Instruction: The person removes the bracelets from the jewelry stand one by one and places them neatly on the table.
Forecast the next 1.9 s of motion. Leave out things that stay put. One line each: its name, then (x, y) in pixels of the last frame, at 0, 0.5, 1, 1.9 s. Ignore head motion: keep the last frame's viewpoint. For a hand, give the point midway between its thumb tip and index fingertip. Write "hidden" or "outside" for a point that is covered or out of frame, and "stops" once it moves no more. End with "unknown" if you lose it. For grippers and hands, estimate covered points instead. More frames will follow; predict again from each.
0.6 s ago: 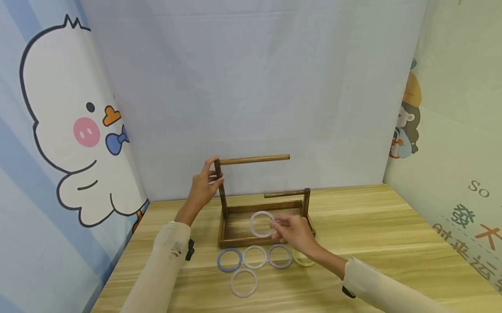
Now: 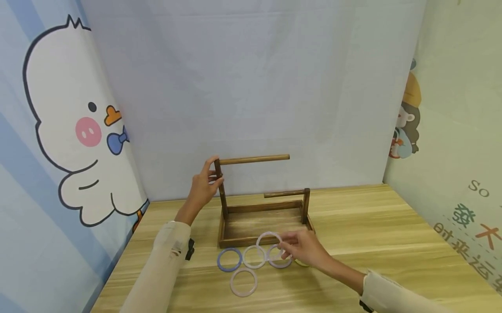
pale lavender bracelet: (269, 246) (271, 271) (270, 277) (267, 282)
right hand: (274, 237) (275, 255) (273, 262) (272, 267)

